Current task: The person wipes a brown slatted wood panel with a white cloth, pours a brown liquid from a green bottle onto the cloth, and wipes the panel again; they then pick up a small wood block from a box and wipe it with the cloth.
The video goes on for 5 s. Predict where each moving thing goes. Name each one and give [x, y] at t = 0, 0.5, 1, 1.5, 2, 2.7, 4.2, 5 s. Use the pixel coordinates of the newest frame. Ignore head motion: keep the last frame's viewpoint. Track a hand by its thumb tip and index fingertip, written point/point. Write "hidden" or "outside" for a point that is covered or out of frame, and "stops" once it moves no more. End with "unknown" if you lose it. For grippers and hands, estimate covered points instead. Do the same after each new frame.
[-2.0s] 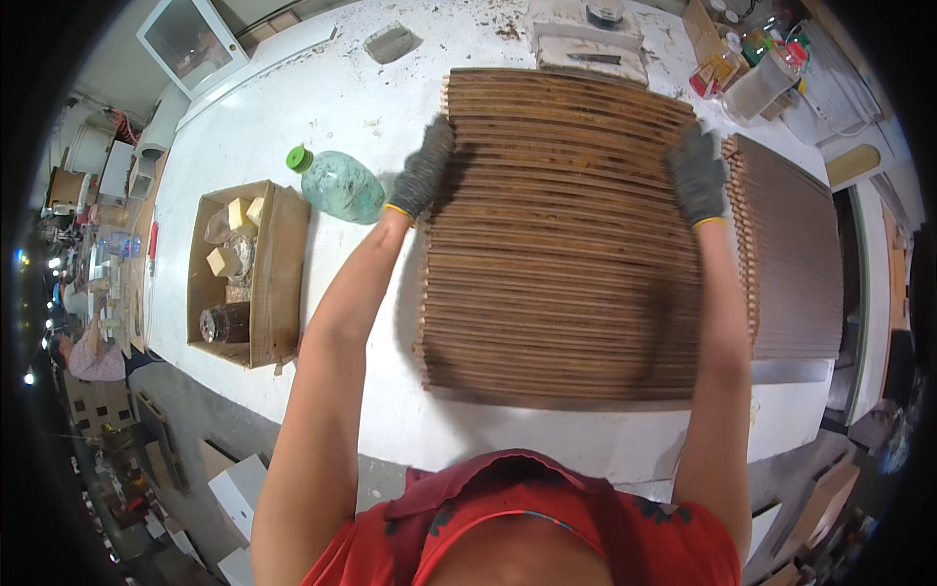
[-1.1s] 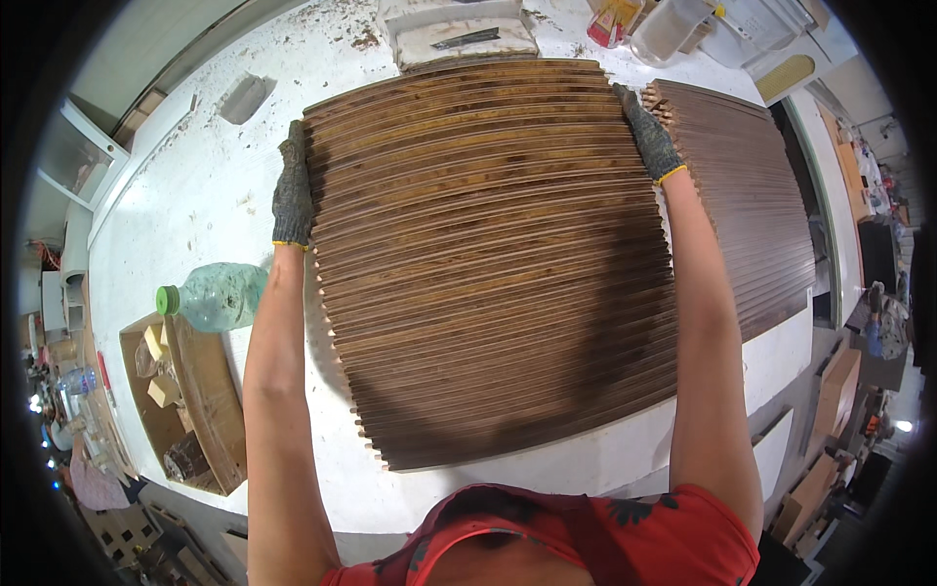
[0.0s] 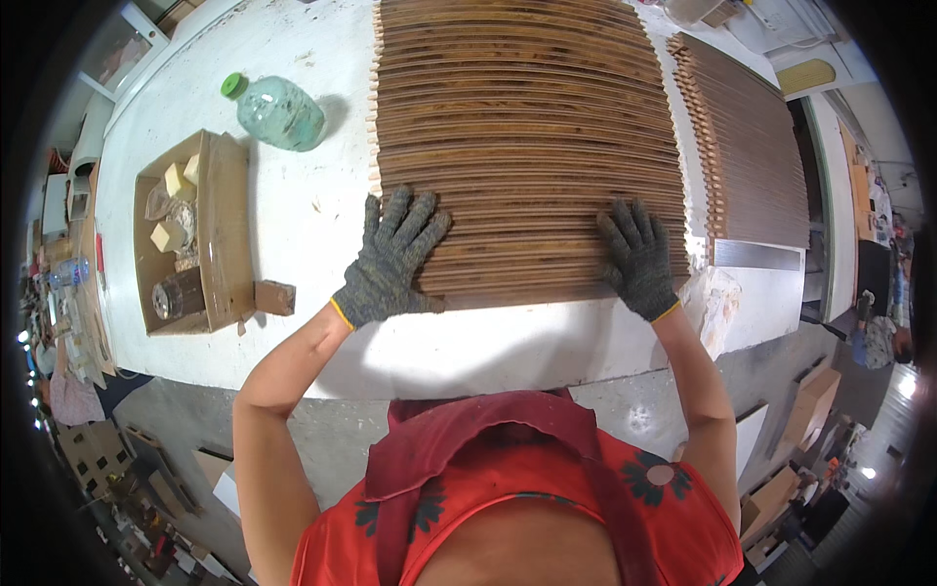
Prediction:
small brown rectangular block: [274, 297] [274, 297] [274, 297] [274, 297] [274, 297] [274, 297] [335, 319] [328, 313]
left hand: [439, 305]/[446, 216] [441, 287]/[442, 204] [426, 280]/[359, 243] [424, 268]/[362, 223] [429, 280]/[369, 226] [443, 283]/[382, 227] [356, 328]/[297, 329] [350, 314]/[298, 308]
right hand: [603, 264]/[603, 216] [593, 258]/[603, 209] [600, 281]/[602, 238] [665, 233]/[688, 203] [676, 228]/[688, 199] [525, 102]/[540, 56] [450, 348]/[434, 298] [436, 362]/[415, 331]

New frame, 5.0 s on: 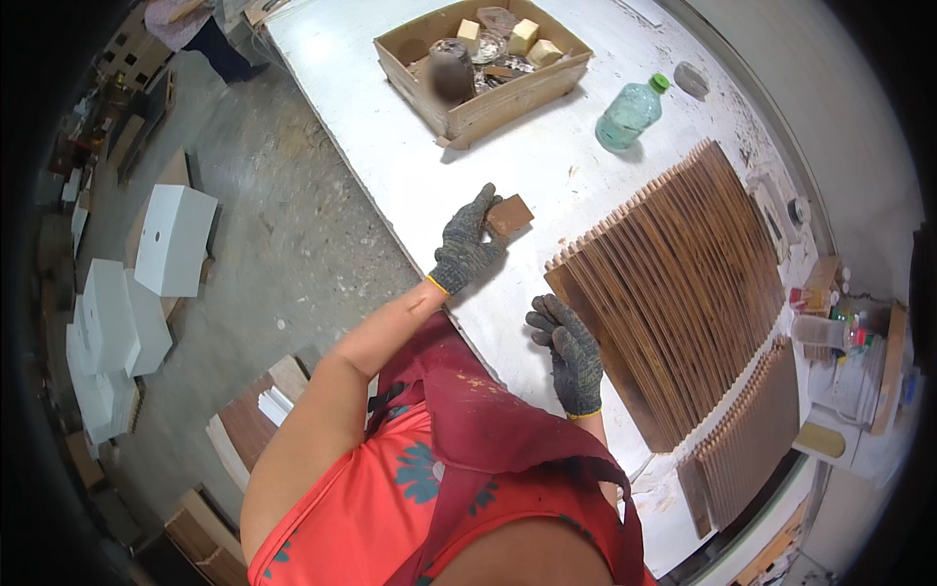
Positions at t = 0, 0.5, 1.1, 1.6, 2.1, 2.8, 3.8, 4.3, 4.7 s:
small brown rectangular block: [508, 218] [503, 218] [487, 207] [465, 175] [463, 180] [464, 180] [422, 132] [418, 88] [420, 87]
brown-stained plastic jar cover: [451, 70] [442, 78] [421, 7] [528, 86] [477, 44] stops
narrow putty knife: [502, 72] [502, 72] [502, 72] [502, 72] [513, 80] [480, 57] [467, 77] [476, 63] [463, 79]
left hand: [505, 237]/[489, 188] [506, 244]/[489, 191] [489, 234]/[479, 189] [464, 207]/[450, 168] [463, 208]/[450, 169] [465, 207]/[454, 171] [429, 165]/[404, 126] [427, 118]/[399, 87] [431, 118]/[403, 87]
right hand: [561, 327]/[549, 298] [442, 71]/[459, 34] [500, 4]/outside [588, 104]/[604, 82] [533, 75]/[541, 72] [501, 49]/[505, 51] [489, 71]/[493, 73] [498, 82]/[500, 75] [483, 104]/[481, 96]

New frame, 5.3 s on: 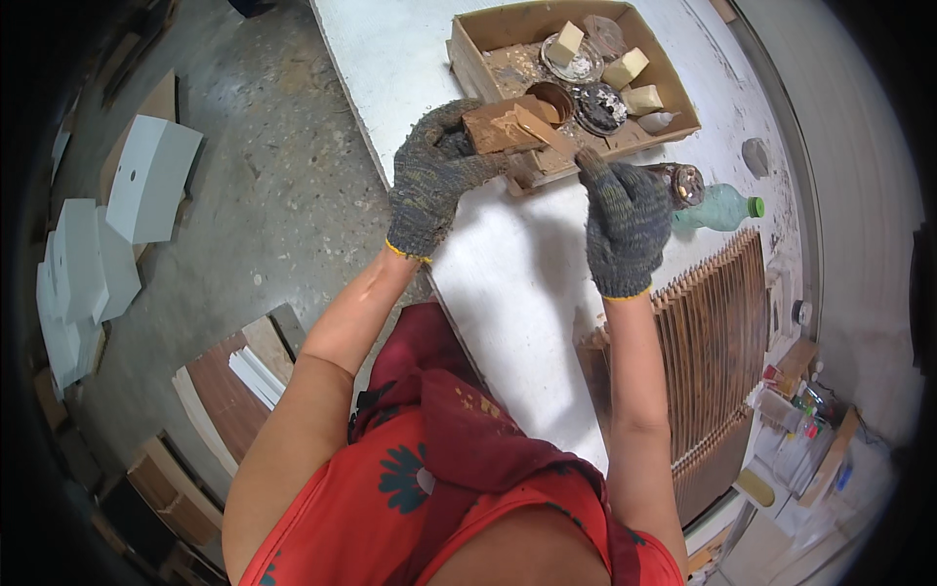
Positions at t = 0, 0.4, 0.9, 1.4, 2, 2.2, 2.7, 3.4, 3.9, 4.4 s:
small brown rectangular block: [502, 127] [510, 131] [519, 132] [530, 141] [513, 141] [493, 119] [499, 115] [526, 117] [524, 120] [534, 134]
narrow putty knife: [550, 136] [570, 136] [551, 137] [539, 156] [552, 144] [582, 107] [570, 103] [566, 148] [587, 140] [560, 146]
left hand: [503, 164]/[477, 107] [508, 173]/[481, 106] [515, 168]/[484, 101] [517, 179]/[496, 111] [505, 177]/[485, 111] [491, 159]/[465, 98] [494, 150]/[464, 96] [518, 155]/[492, 95] [516, 159]/[491, 97] [522, 172]/[502, 104]
right hand: [608, 188]/[589, 155] [593, 174]/[587, 158] [577, 179]/[572, 157] [580, 187]/[574, 166] [600, 170]/[588, 158] [601, 140]/[597, 123] [602, 108]/[603, 101] [604, 171]/[595, 154] [621, 173]/[612, 157] [601, 174]/[599, 148]

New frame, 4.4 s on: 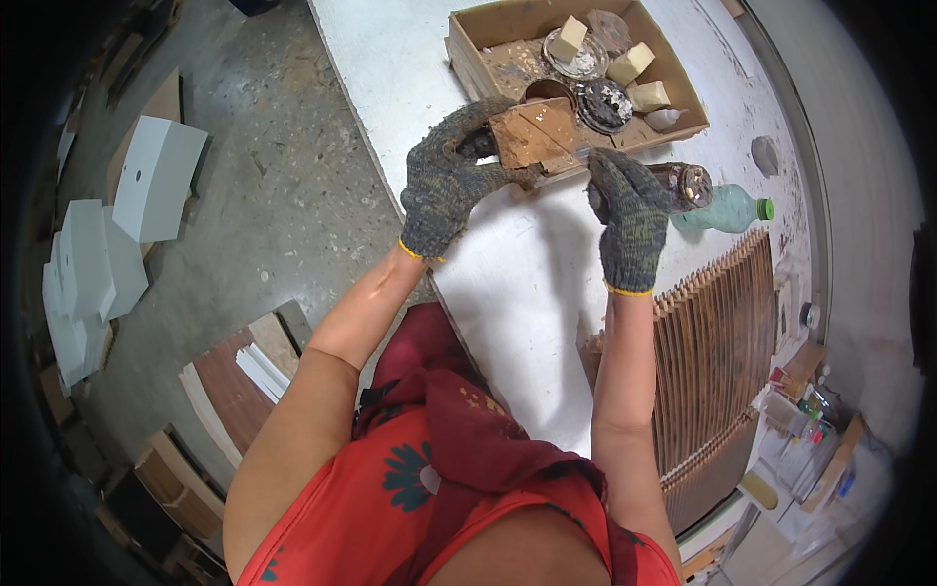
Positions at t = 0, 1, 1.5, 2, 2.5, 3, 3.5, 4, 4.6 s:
small brown rectangular block: [533, 135] [522, 134] [531, 140] [526, 138] [532, 141] [530, 144] [508, 142] [503, 135] [483, 133]
narrow putty knife: [561, 146] [577, 179] [570, 151] [592, 153] [547, 169] [558, 168] [585, 145] [589, 185] [637, 116]
left hand: [520, 175]/[499, 105] [512, 180]/[492, 108] [523, 185]/[495, 105] [521, 180]/[495, 107] [520, 182]/[497, 110] [519, 190]/[500, 115] [504, 183]/[479, 116] [495, 174]/[473, 118] [482, 179]/[449, 115]
right hand: [603, 175]/[601, 149] [618, 208]/[615, 184] [591, 186]/[584, 164] [614, 194]/[606, 177] [602, 202]/[591, 187] [589, 182]/[584, 168] [619, 180]/[610, 163] [629, 222]/[615, 192] [663, 159]/[657, 151]

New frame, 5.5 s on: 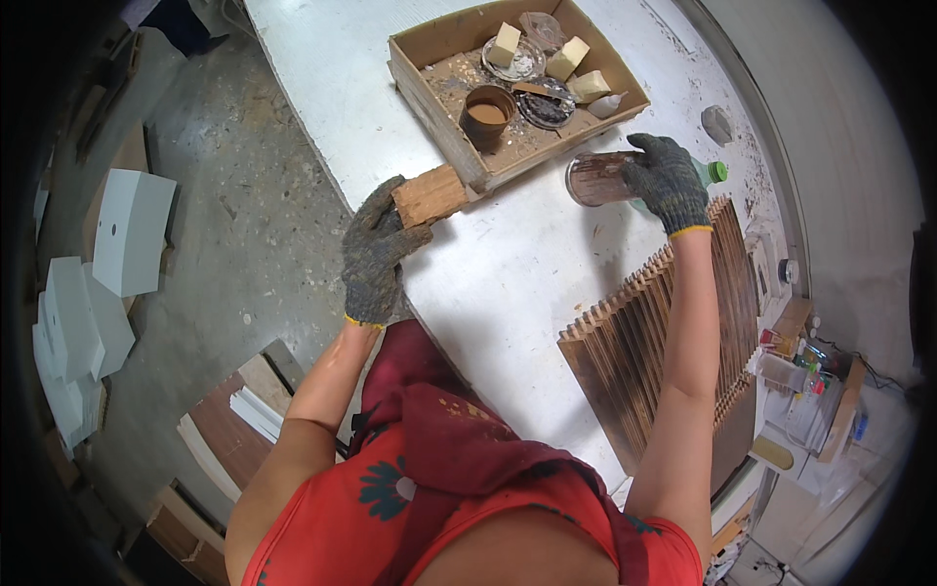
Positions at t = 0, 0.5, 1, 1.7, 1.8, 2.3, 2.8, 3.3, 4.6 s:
small brown rectangular block: [430, 196] [417, 204] [505, 259] [669, 460] [664, 462] [650, 455] [659, 460] [638, 467] [626, 397]
brown-stained plastic jar cover: [608, 179] [504, 94] [518, 118] stops
left hand: [428, 234]/[401, 186] [422, 242]/[389, 193] [508, 304]/[495, 241] [585, 399]/[634, 369] [581, 386]/[630, 362] unknown
right hand: [626, 165]/[636, 138] [523, 66]/[529, 27] [533, 304]/[564, 245] [661, 469]/[671, 456] [644, 464]/[661, 460] [656, 470]/[654, 438] [662, 474]/[664, 444] [643, 481]/[646, 447] [626, 408]/[630, 398]

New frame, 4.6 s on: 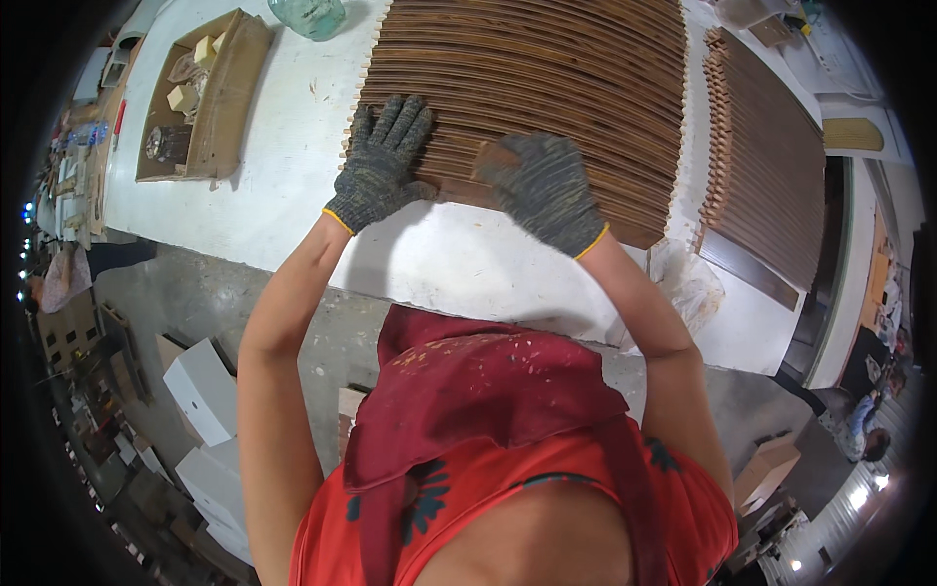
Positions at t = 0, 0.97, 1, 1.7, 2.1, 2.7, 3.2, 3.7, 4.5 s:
small brown rectangular block: [496, 163] [700, 85] [679, 75] [622, 42] [562, 20] [451, 43] [358, 139] [389, 132] [718, 139]
left hand: [434, 189]/[431, 111] [388, 193]/[387, 102] [386, 196]/[384, 104] [397, 197]/[352, 105] [398, 194]/[351, 113] [391, 191]/[331, 112] [393, 185]/[326, 108] [395, 188]/[327, 110] [386, 182]/[363, 117]
right hand: [515, 173]/[505, 158] [687, 78]/[690, 77] [665, 71]/[667, 67] [619, 52]/[626, 47] [570, 29]/[577, 27] [465, 63]/[458, 51] [375, 136]/[354, 128] [422, 117]/[407, 104] [696, 134]/[693, 122]

